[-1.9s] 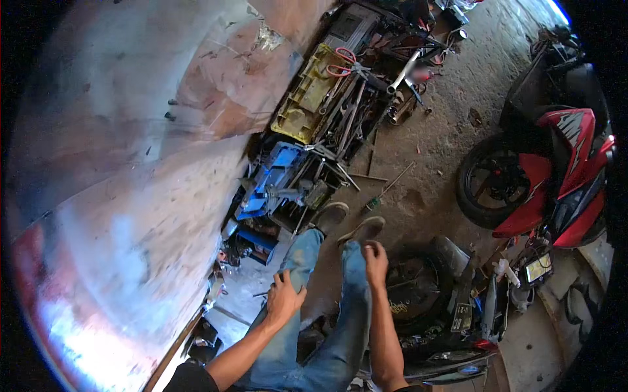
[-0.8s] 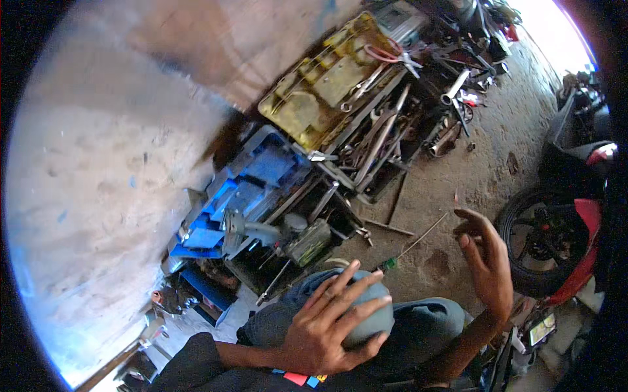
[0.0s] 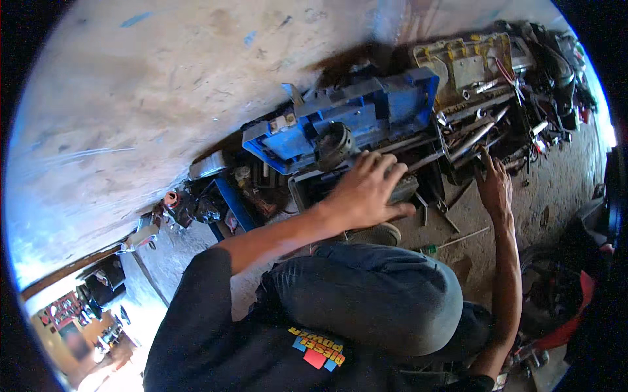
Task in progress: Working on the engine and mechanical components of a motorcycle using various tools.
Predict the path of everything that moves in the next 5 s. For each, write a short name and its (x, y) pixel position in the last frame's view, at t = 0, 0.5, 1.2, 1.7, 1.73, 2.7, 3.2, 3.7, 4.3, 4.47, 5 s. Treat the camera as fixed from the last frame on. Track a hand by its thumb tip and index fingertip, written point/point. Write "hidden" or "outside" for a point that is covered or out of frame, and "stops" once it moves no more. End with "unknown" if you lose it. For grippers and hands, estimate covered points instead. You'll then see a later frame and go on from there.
grey cordless impact wrench: (343, 157) (356, 191) (340, 193) (217, 207) (214, 208) (232, 169) (253, 175) stops
bunch of wrenches with yellow-handled tool: hidden hidden hidden (371, 197) (371, 197) (371, 197) (371, 197) (367, 194) (363, 185) (359, 184) (373, 182)
left hand: (409, 208)/(401, 166) (392, 187)/(397, 168) (391, 205)/(395, 176) (212, 201)/(217, 183) (205, 202)/(210, 188) (233, 165)/(228, 162) (228, 179)/(217, 176) (392, 207)/(385, 167) (392, 203)/(382, 164) (388, 200)/(379, 159) (396, 202)/(386, 164)
right hand: (480, 169)/(485, 147) (487, 172)/(488, 155) (492, 165)/(490, 154) (494, 171)/(492, 157) (493, 171)/(491, 157) (485, 172)/(483, 157) (481, 172)/(483, 160) (487, 178)/(488, 168) (486, 173)/(489, 164) (481, 174)/(481, 162) (489, 175)/(489, 167)

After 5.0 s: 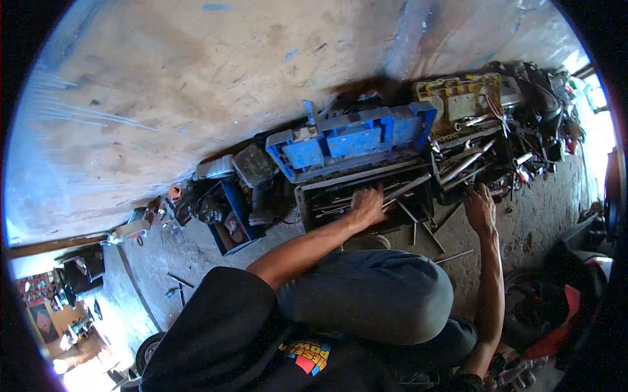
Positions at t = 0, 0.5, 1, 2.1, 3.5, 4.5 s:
bunch of wrenches with yellow-handled tool: (363, 201) (368, 204) (333, 180) (282, 219) stops
left hand: (384, 220)/(376, 185) (376, 222)/(367, 204) (328, 198)/(341, 192) (291, 240)/(292, 224) stops
right hand: (470, 196)/(471, 189) (460, 206)/(462, 188) (463, 200)/(465, 185) (365, 217)/(368, 193) (366, 213)/(374, 200) (389, 199)/(391, 201)

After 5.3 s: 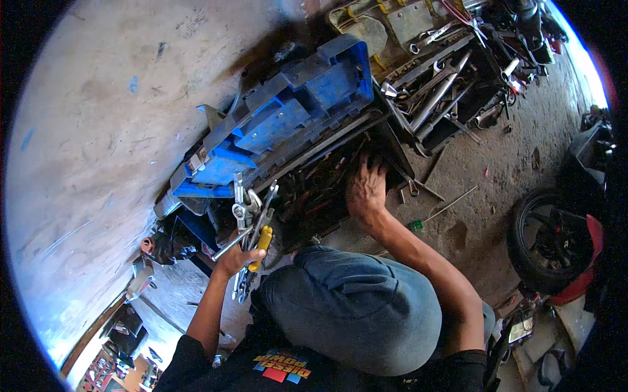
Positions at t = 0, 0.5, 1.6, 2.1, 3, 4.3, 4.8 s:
bunch of wrenches with yellow-handled tool: (249, 231) (247, 234) (249, 232) (249, 233) (248, 234) (330, 180) (321, 183)
left hand: (260, 254)/(257, 230) (259, 254)/(257, 232) (263, 254)/(264, 232) (264, 256)/(260, 231) (260, 256)/(254, 230) (337, 209)/(320, 180) (337, 194)/(320, 165)
right hand: (355, 182)/(359, 159) (346, 181)/(333, 163) (356, 190)/(356, 188) (364, 163)/(359, 147) (329, 202)/(330, 200) (469, 134)/(475, 128) (407, 144)/(403, 154)

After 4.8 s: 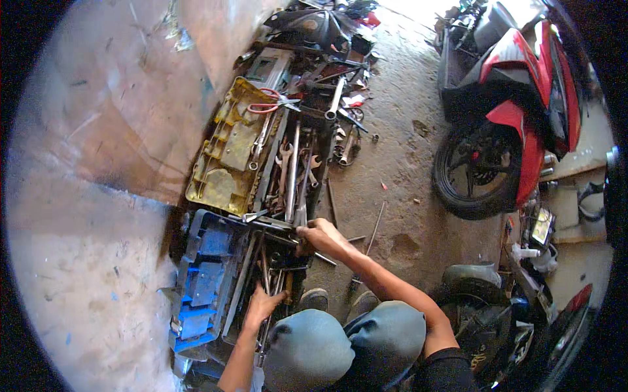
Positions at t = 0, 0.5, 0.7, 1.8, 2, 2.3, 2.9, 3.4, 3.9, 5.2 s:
bundle of spanners and long T-handle socket wrench: (292, 176) (292, 176) (292, 176) (292, 176) (292, 176) (292, 176) (291, 162) (289, 167) (288, 165) (250, 186)
left hand: (285, 294)/(263, 282) (267, 288)/(261, 278) (262, 257)/(274, 254) (264, 287)/(261, 273) (257, 299)/(253, 285) (292, 217)/(289, 211) (295, 186)/(275, 161) (294, 181)/(270, 159) (298, 182)/(271, 159) (271, 196)/(266, 187)
right hand: (301, 229)/(306, 235) (287, 220)/(283, 229) (288, 222)/(286, 229) (364, 230)/(351, 231) (368, 233)/(356, 236) (388, 253)/(375, 258) (368, 266)/(359, 276) (369, 264)/(358, 277) (372, 262)/(361, 275) (377, 263)/(368, 278)

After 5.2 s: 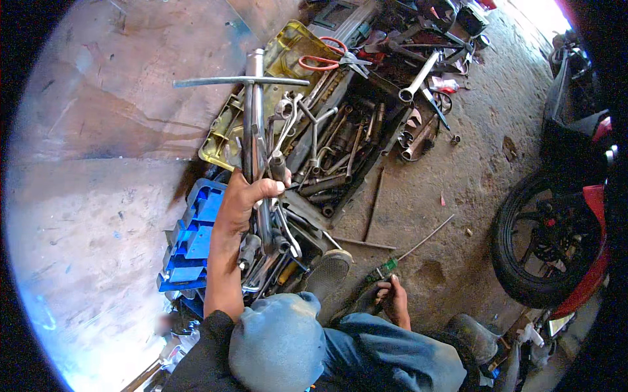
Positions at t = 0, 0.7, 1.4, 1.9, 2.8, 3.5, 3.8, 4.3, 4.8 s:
bundle of spanners and long T-handle socket wrench: (261, 167) (248, 210) (267, 210) (273, 208) (281, 220) (272, 237) (276, 236) stops
long green-handled screwdriver: (407, 254) (407, 254) (406, 250) (406, 251) (408, 251) (392, 226) (387, 207) (375, 196) (375, 196)
left hand: (279, 187)/(283, 171) (266, 248)/(263, 225) (277, 250)/(247, 216) (285, 241)/(254, 219) (286, 255)/(252, 217) (254, 270)/(250, 255) (253, 273)/(253, 263) (262, 265)/(263, 261) (245, 253)/(247, 252)
right hand: (396, 276)/(380, 285) (400, 271)/(393, 281) (402, 254)/(403, 259) (402, 252)/(403, 259) (401, 254)/(402, 257) (387, 228)/(389, 233) (385, 212)/(385, 212) (387, 230)/(382, 222) (405, 242)/(400, 238)

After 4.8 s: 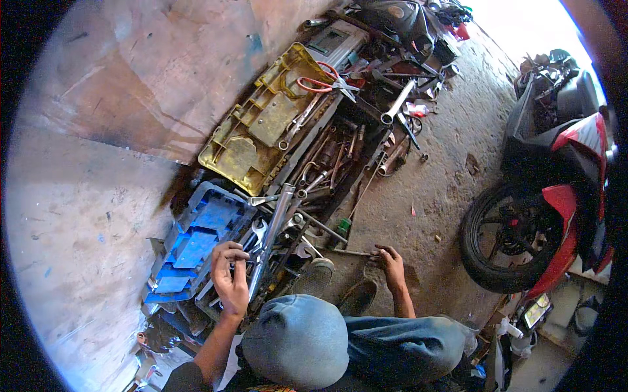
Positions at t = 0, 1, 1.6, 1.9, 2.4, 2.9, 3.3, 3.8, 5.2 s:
handful of metal sockets and extensions: (331, 152) (341, 144) (340, 140) (325, 142) (310, 151) (311, 160) (311, 162) (316, 169) hidden
left hand: (242, 259)/(245, 258) (350, 151)/(346, 143) (346, 150)/(338, 142) (332, 152)/(323, 152) (321, 157)/(313, 151) (315, 169)/(304, 161) (321, 179)/(304, 156) (334, 165)/(327, 152) (214, 282)/(213, 271)
right hand: (382, 250)/(376, 247) (352, 279)/(358, 272) (351, 278)/(356, 273) (353, 277)/(357, 273) (352, 279)/(359, 276) (353, 277)/(358, 273) (352, 277)/(357, 273) (363, 271)/(368, 265) (354, 240)/(355, 220)

